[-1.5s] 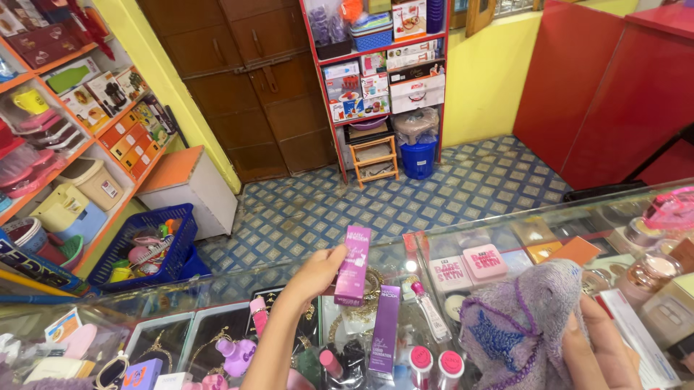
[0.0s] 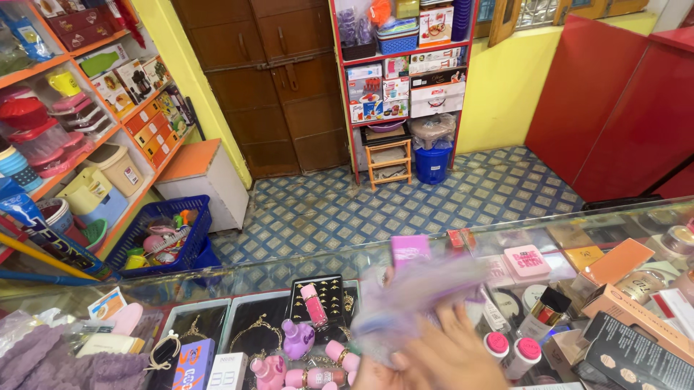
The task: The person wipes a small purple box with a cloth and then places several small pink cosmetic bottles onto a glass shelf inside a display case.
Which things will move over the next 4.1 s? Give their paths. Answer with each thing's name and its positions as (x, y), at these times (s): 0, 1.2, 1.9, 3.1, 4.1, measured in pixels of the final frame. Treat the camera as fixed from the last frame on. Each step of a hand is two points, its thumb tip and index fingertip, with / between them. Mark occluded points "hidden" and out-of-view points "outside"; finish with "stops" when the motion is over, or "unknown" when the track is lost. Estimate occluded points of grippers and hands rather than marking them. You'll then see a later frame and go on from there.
small magenta-purple box: (412, 258) (428, 350) (407, 322) (396, 308) (425, 331)
grey-lilac wiping cloth: (418, 303) (448, 272) (435, 344) (441, 365) (453, 314)
left hand: (385, 314)/(409, 291) (439, 333)/(443, 302) (396, 304)/(390, 277) (410, 308)/(382, 263) (403, 288)/(427, 268)
right hand: (407, 351)/(408, 325) (496, 274)/(460, 263) (426, 329)/(422, 291) (431, 354)/(420, 327) (442, 333)/(454, 270)

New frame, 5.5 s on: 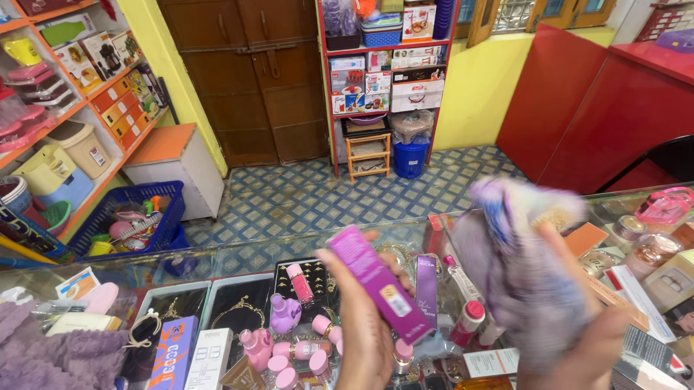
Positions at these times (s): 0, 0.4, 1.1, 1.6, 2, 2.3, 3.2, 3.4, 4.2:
small magenta-purple box: (380, 284) (347, 285) (278, 288) (141, 359) outside outside outside stops
tall shiny dark purple box: (426, 288) (426, 288) (426, 288) (426, 288) (426, 288) (426, 288) (426, 288) (426, 288) (441, 266)
grey-lilac wiping cloth: (523, 265) (360, 255) (439, 294) (416, 291) (414, 295) (413, 295) (453, 279) (477, 272) (517, 276)
left hand: (322, 254)/(376, 238) (337, 261)/(374, 247) (202, 261)/(275, 248) (127, 347)/(141, 330) outside outside/(204, 388) (286, 291)/(269, 274) (397, 269)/(385, 248) (439, 303)/(423, 250)
right hand: (580, 286)/(521, 236) (375, 305)/(369, 262) (439, 306)/(450, 282) (417, 305)/(422, 274) (415, 306)/(422, 275) (413, 304)/(418, 273) (456, 284)/(463, 250) (483, 278)/(490, 245) (527, 283)/(525, 252)

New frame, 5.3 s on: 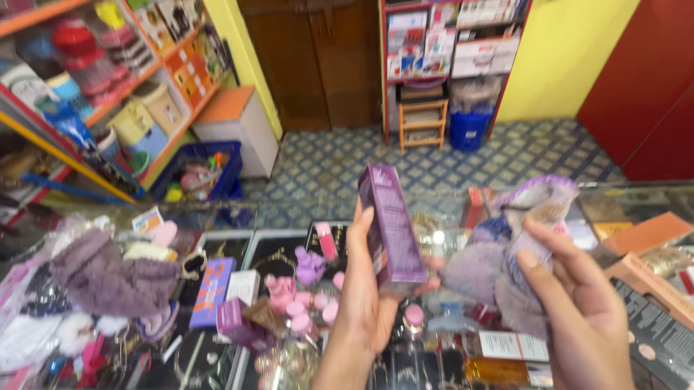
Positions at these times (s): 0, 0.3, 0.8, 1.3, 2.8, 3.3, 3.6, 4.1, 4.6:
tall shiny dark purple box: (391, 230) (346, 251) (314, 290) hidden (347, 325) (344, 313) (353, 315) (352, 292) (370, 279)
grey-lilac wiping cloth: (510, 255) (468, 261) (334, 254) (258, 306) (315, 258) (330, 251) (367, 256) (433, 288) (393, 303)
left hand: (362, 211)/(397, 206) (308, 245)/(349, 222) (275, 271)/(324, 259) (257, 305)/(304, 278) (321, 268)/(352, 247) (330, 282)/(359, 266) (327, 278)/(368, 275) (331, 282)/(352, 272) (382, 320)/(376, 255)
right hand: (527, 261)/(529, 224) (501, 265)/(505, 224) (320, 287)/(323, 241) (267, 345)/(299, 278) (302, 235)/(315, 204) (325, 221)/(336, 210) (395, 226)/(382, 209) (465, 273)/(425, 252) (413, 269)/(370, 261)

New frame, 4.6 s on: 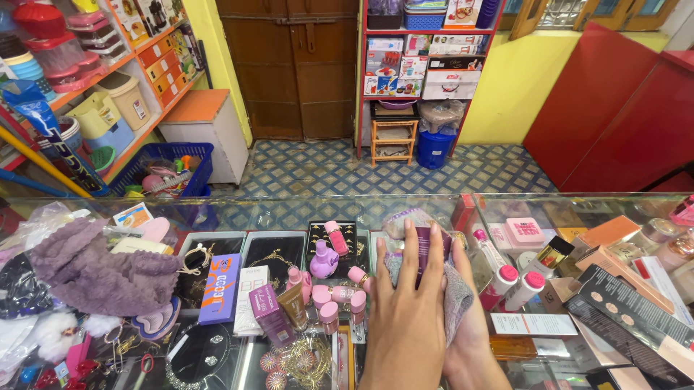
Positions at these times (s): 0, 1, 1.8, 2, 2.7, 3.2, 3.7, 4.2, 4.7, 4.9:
tall shiny dark purple box: (424, 255) (423, 254) (393, 241) (350, 264) (392, 341) (353, 235) (396, 337) (380, 315) (352, 238) (343, 266)
grey-lilac wiping cloth: (445, 276) (448, 308) (429, 325) (458, 271) (388, 264) (351, 303) (378, 261) (373, 272) (375, 297) (474, 275)
left hand: (442, 289)/(434, 231) (440, 246)/(399, 210) (402, 240)/(375, 201) (303, 231)/(348, 212) (368, 243)/(405, 227) (314, 276)/(344, 248) (363, 257)/(392, 240) (346, 252)/(378, 232) (323, 233)/(371, 220) (294, 218)/(348, 213)
right hand: (462, 245)/(420, 240) (462, 256)/(429, 271) (435, 265)/(408, 268) (505, 243)/(456, 239) (386, 221)/(376, 183) (367, 299)/(353, 257) (395, 219)/(395, 173) (398, 253)/(388, 214) (394, 290)/(367, 259) (496, 233)/(476, 220)

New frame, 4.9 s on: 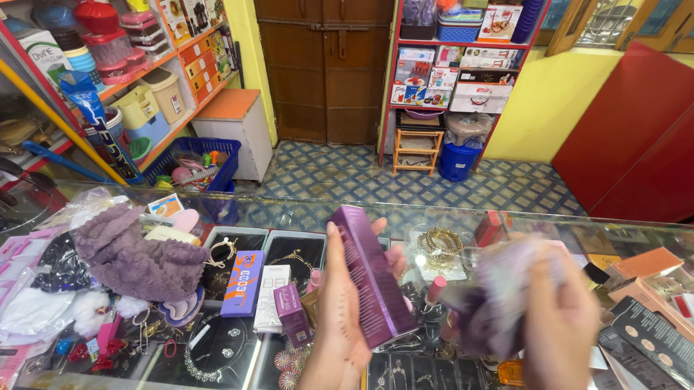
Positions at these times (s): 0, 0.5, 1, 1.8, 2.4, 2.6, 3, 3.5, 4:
tall shiny dark purple box: (372, 276) (319, 281) (305, 284) (380, 285) (346, 272) (342, 277) outside hidden hidden
grey-lilac wiping cloth: (504, 298) (511, 269) (461, 294) (461, 294) (461, 294) (461, 294) hidden hidden hidden
left hand: (329, 225)/(380, 224) (314, 225)/(333, 240) (285, 234)/(303, 214) (295, 226)/(340, 226) (324, 280)/(316, 242) (323, 297)/(306, 264) outside unknown
right hand: (531, 257)/(510, 242) (514, 255)/(525, 233) (469, 266)/(468, 245) (401, 287)/(361, 282) (371, 301)/(342, 283) (363, 316)/(334, 282) outside unknown

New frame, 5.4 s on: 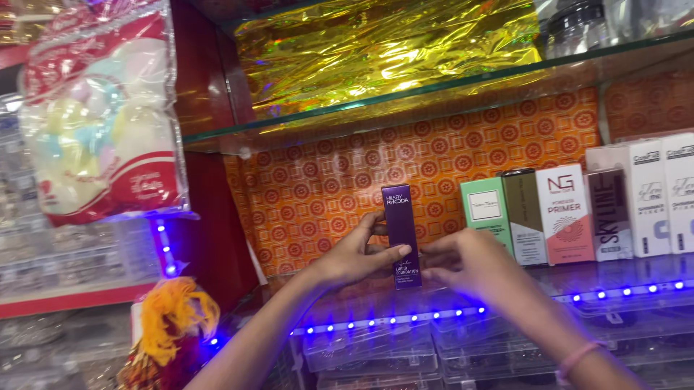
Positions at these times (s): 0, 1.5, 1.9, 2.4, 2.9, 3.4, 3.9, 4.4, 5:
tall shiny dark purple box: (401, 237) (452, 226) (457, 228) (461, 229) (461, 229) hidden hidden hidden hidden
left hand: (405, 250)/(392, 213) (462, 252)/(457, 244) (467, 256)/(460, 245) (428, 210)/(392, 185) outside unknown
right hand: (427, 276)/(421, 253) (505, 271)/(512, 269) (508, 271)/(515, 268) (529, 254)/(535, 247) outside unknown

